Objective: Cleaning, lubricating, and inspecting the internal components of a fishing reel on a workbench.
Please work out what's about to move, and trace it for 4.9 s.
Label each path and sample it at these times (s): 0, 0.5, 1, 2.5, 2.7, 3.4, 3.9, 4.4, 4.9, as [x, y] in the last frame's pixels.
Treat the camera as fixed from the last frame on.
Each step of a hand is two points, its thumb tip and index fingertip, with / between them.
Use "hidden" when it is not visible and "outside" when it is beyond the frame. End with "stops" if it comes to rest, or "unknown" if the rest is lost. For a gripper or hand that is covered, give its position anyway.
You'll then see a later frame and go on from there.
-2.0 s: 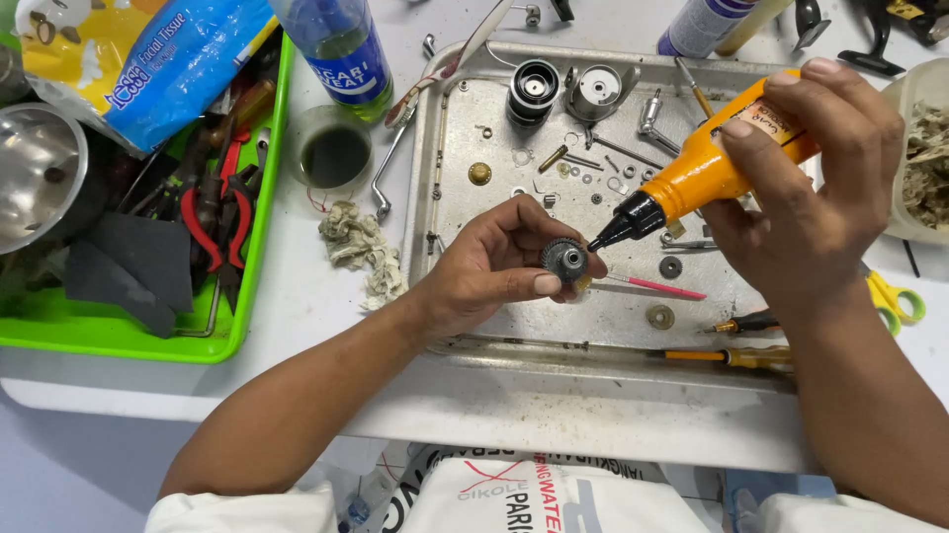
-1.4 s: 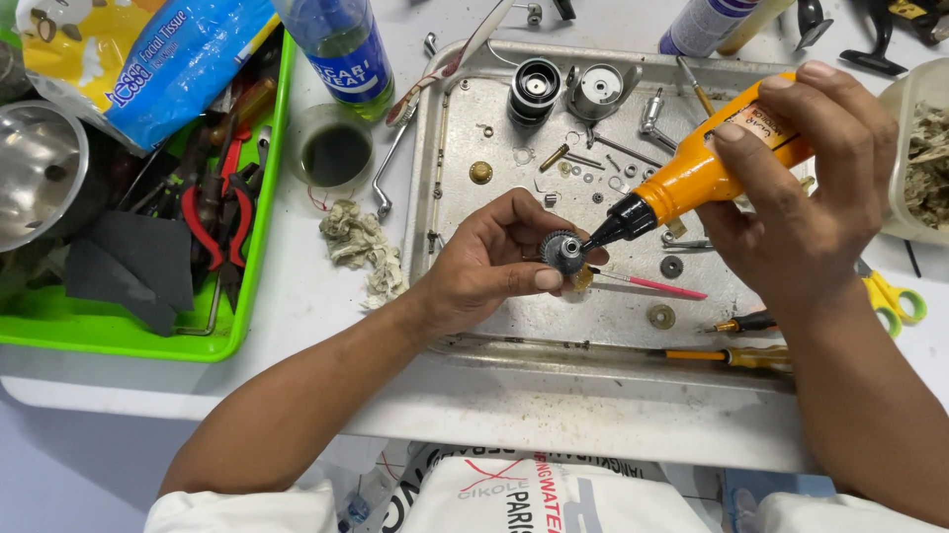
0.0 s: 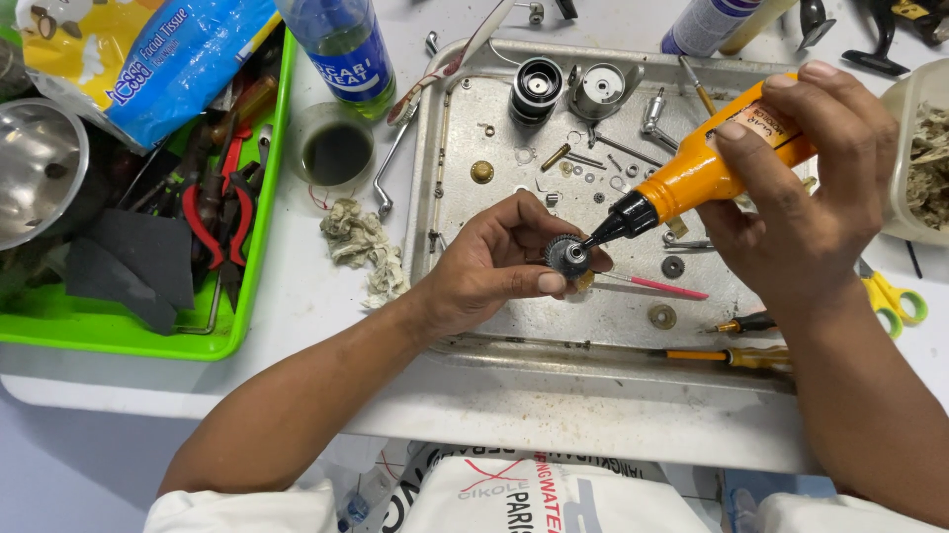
orange oil bottle with black nozzle: [718, 155] [720, 157] [709, 164] [740, 29] [639, 1] outside [622, 9] stops
round metal drive gear with shaft: [568, 256] [570, 259] [570, 258] [569, 251] [565, 249] [567, 251] [579, 266] [589, 276] [586, 278]
left hand: [557, 284]/[562, 242] [559, 285]/[562, 246] [562, 289]/[562, 243] [557, 277]/[568, 237] [556, 275]/[567, 236] [556, 277]/[565, 236] [566, 284]/[565, 250] [572, 294]/[578, 258] [572, 299]/[589, 262]
right hand: [720, 145]/[729, 127] [711, 152]/[734, 132] [710, 161]/[724, 135] [720, 48]/outside outside outside [715, 269]/[639, 155] [758, 291]/[645, 181] [773, 285]/[673, 178]

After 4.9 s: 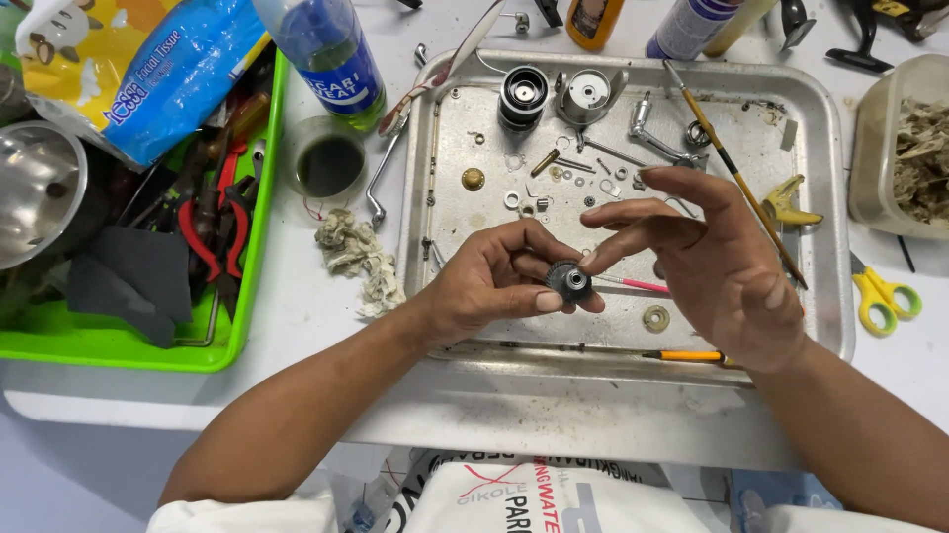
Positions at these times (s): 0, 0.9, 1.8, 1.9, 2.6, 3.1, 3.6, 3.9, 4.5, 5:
right hand: [742, 284]/[647, 181] [735, 295]/[627, 187] [735, 291]/[638, 205] [722, 304]/[628, 204] [709, 304]/[611, 204] [724, 296]/[628, 190] [586, 302]/[570, 254] [582, 308]/[577, 273] [618, 338]/[553, 267] [634, 331]/[554, 258]

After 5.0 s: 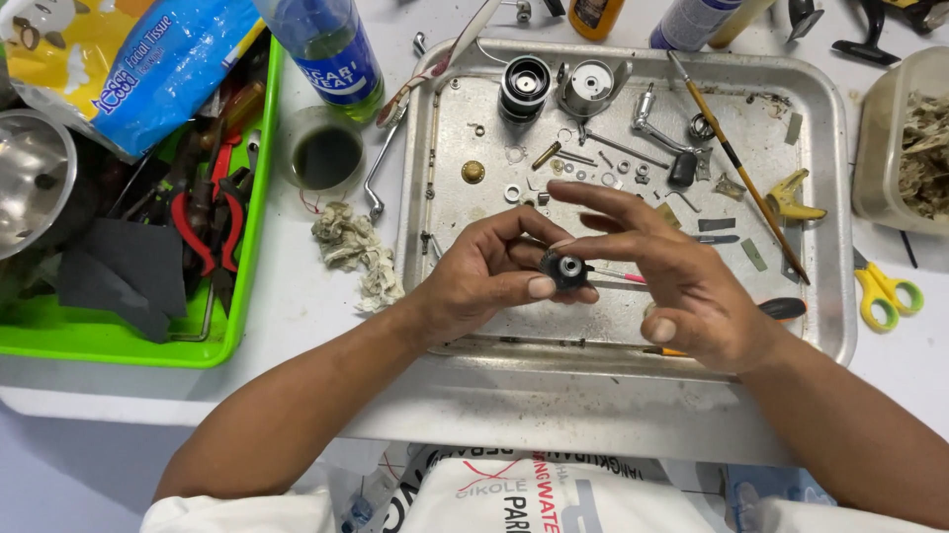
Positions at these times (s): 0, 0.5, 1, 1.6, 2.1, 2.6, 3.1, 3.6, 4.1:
round metal drive gear with shaft: [564, 268] [567, 270] [569, 275] [575, 287] [575, 289] [575, 287] [577, 289] [576, 287] [573, 276]
left hand: [552, 289]/[570, 254] [551, 288]/[573, 251] [554, 292]/[576, 257] [564, 309]/[579, 272] [565, 312]/[577, 277] [563, 309]/[573, 273] [563, 312]/[573, 275] [563, 311]/[575, 272] [557, 297]/[570, 259]
right hand: [641, 332]/[558, 255] [671, 301]/[617, 212] [646, 303]/[621, 211] [587, 303]/[585, 273] [589, 300]/[584, 273] [586, 301]/[586, 272] [577, 310]/[592, 275] [584, 311]/[587, 259] [655, 303]/[635, 187]

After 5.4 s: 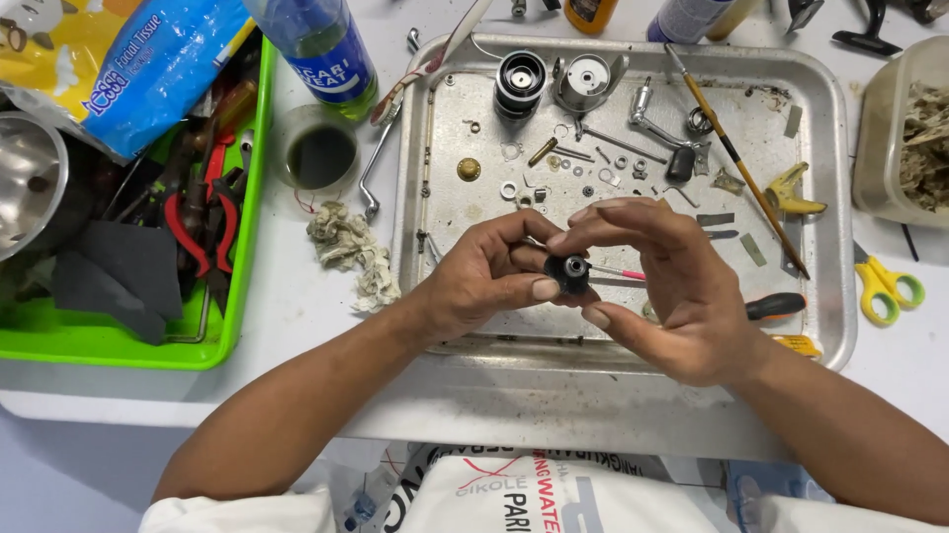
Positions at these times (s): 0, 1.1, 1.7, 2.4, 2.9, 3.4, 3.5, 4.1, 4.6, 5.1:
right hand: [596, 308]/[612, 211] [587, 301]/[621, 216] [585, 301]/[633, 219] [581, 298]/[630, 208] [584, 297]/[634, 208] [587, 297]/[633, 223] [584, 302]/[633, 218] [587, 299]/[626, 232] stops

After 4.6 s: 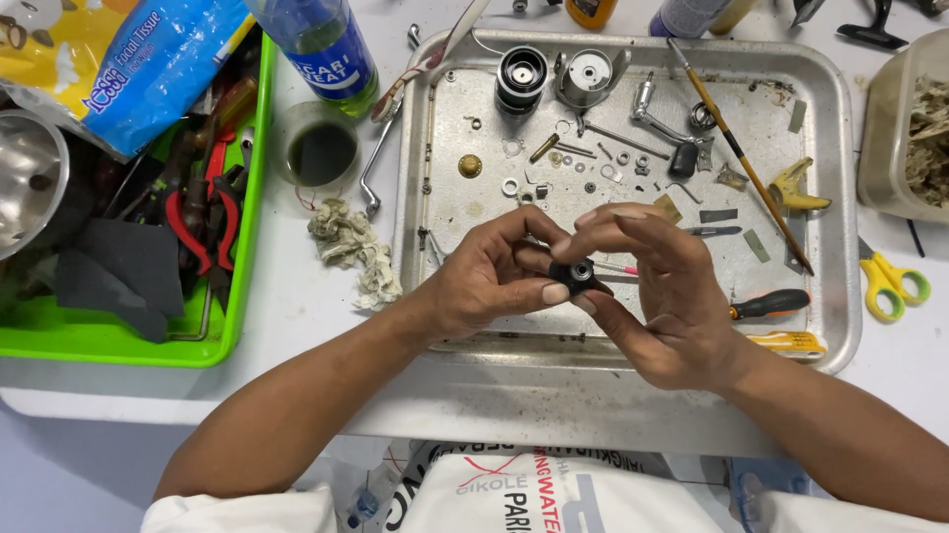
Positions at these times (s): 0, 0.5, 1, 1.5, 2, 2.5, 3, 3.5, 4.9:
left hand: [562, 294]/[571, 260] [562, 292]/[568, 259] [564, 298]/[569, 261] [562, 302]/[575, 263] [560, 305]/[577, 265] [559, 300]/[574, 262] [558, 285]/[583, 240] [554, 267]/[575, 245] [558, 270]/[556, 250]
right hand: [587, 296]/[624, 224] [585, 297]/[627, 226] [586, 307]/[630, 207] [668, 296]/[663, 155] [709, 313]/[635, 172] [713, 318]/[632, 173] [785, 239]/[633, 135] [702, 314]/[642, 163] [666, 361]/[627, 189]

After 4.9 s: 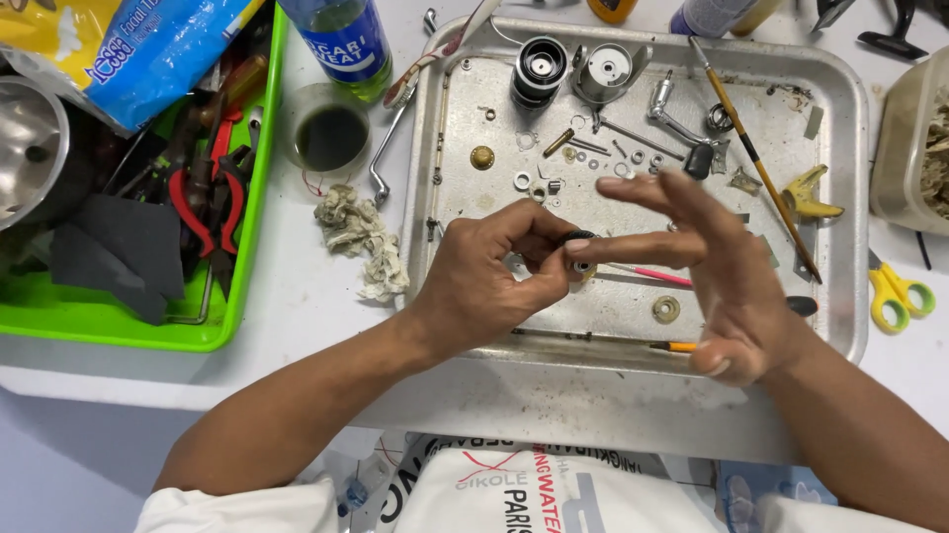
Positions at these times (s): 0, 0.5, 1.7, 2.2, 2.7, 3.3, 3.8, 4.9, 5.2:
round metal drive gear with shaft: [580, 255] [582, 262] [575, 250] [566, 238] [571, 245] [564, 235] [566, 240] [589, 264] [586, 252]
left hand: [574, 267]/[572, 246] [572, 264]/[575, 255] [563, 248]/[567, 244] [562, 240]/[563, 236] [563, 243]/[562, 239] [561, 237]/[559, 235] [559, 236]/[557, 235] [579, 255]/[582, 232] [571, 246]/[564, 225]
right hand: [688, 363]/[657, 185] [707, 346]/[662, 167] [682, 321]/[619, 174] [749, 288]/[664, 165] [700, 300]/[631, 166] [735, 273]/[653, 171] [689, 297]/[613, 179] [617, 256]/[600, 213] [592, 274]/[595, 214]

